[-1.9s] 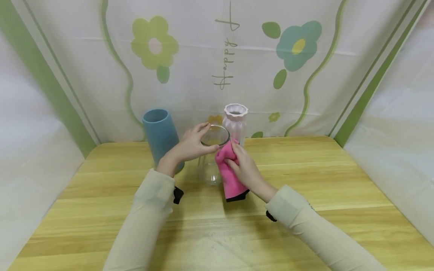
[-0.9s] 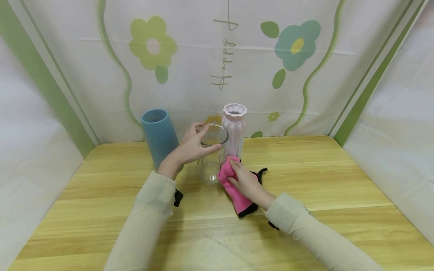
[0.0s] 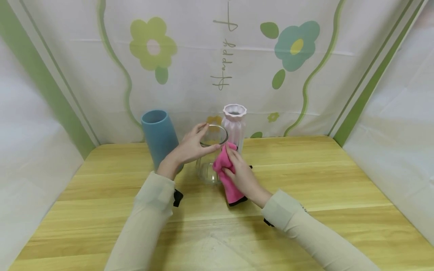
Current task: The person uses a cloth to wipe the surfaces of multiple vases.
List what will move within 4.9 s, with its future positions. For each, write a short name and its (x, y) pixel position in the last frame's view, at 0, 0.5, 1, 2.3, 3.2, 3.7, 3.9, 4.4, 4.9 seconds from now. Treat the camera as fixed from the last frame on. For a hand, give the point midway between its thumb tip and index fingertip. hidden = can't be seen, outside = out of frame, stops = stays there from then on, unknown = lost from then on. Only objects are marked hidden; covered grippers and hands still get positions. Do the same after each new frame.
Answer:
pink cloth: (230, 175) (233, 184) (229, 173) (229, 174) (228, 173) (229, 180) (231, 183) (228, 172) (229, 177)

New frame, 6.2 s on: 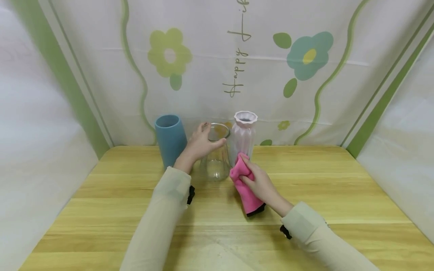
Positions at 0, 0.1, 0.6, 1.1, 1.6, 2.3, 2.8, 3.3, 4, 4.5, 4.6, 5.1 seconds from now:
pink cloth: (247, 187) (247, 187) (247, 186) (246, 186) (246, 185) (246, 187) (244, 183) (243, 178) (240, 176) (239, 175) (239, 174) (235, 174)
blue vase: (172, 143) (172, 143) (172, 143) (172, 143) (172, 143) (177, 148) (179, 151) (182, 154) (189, 160) (195, 164) (196, 165) (204, 170)
left hand: (217, 130) (216, 129) (216, 125) (216, 123) (185, 114) (170, 117) (174, 119) (176, 123) (182, 130) (188, 135) (188, 136) (200, 141)
right hand: (241, 167) (241, 167) (241, 167) (240, 166) (239, 165) (239, 166) (239, 162) (238, 157) (235, 153) (234, 152) (232, 151) (229, 152)

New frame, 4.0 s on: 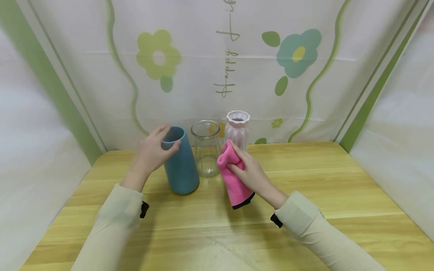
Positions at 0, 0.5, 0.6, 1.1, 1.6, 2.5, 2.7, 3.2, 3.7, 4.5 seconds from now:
pink cloth: (235, 176) (234, 175) (233, 174) (229, 174) (232, 174) (240, 171) (241, 170) (242, 169) (245, 180) (249, 197)
blue vase: (180, 162) (186, 166) (186, 167) (195, 171) (207, 174) (219, 172) (220, 172) (223, 171) (223, 170) (219, 169)
left hand: (174, 133) (180, 137) (180, 138) (193, 142) (208, 144) (225, 139) stops
right hand: (228, 153) (227, 152) (226, 151) (222, 153) (223, 154) (235, 149) (235, 149) (236, 148) (238, 160) (239, 176)

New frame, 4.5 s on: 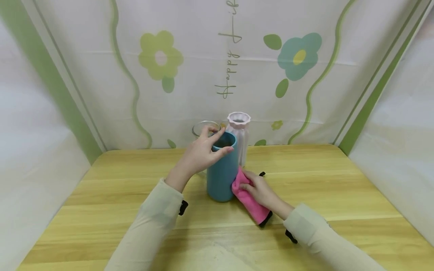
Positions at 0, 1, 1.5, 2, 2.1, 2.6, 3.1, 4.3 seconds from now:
pink cloth: (250, 198) (243, 170) (246, 190) (246, 195) (246, 191) (241, 170) (243, 184) (240, 173)
right hand: (239, 176) (237, 146) (236, 170) (236, 172) (236, 168) (234, 146) (234, 162) (232, 149)

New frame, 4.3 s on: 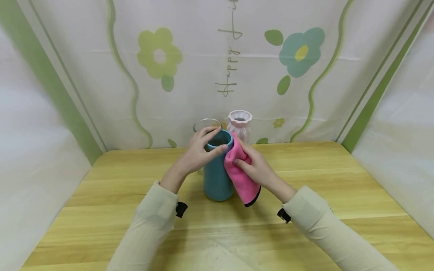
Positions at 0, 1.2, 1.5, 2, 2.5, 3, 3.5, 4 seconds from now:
pink cloth: (241, 172) (243, 176) (242, 169) (242, 180) (244, 197) (244, 180) (241, 170) (244, 190)
right hand: (234, 149) (234, 152) (232, 145) (233, 157) (233, 174) (235, 156) (234, 147) (234, 167)

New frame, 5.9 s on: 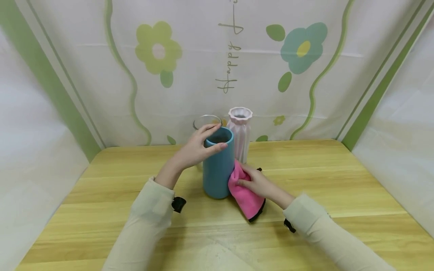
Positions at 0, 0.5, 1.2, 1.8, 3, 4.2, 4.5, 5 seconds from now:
pink cloth: (245, 192) (246, 186) (242, 171) (244, 190) (241, 174) (238, 166) (238, 166) (244, 190)
right hand: (234, 170) (236, 162) (234, 147) (234, 168) (233, 152) (232, 145) (232, 148) (233, 169)

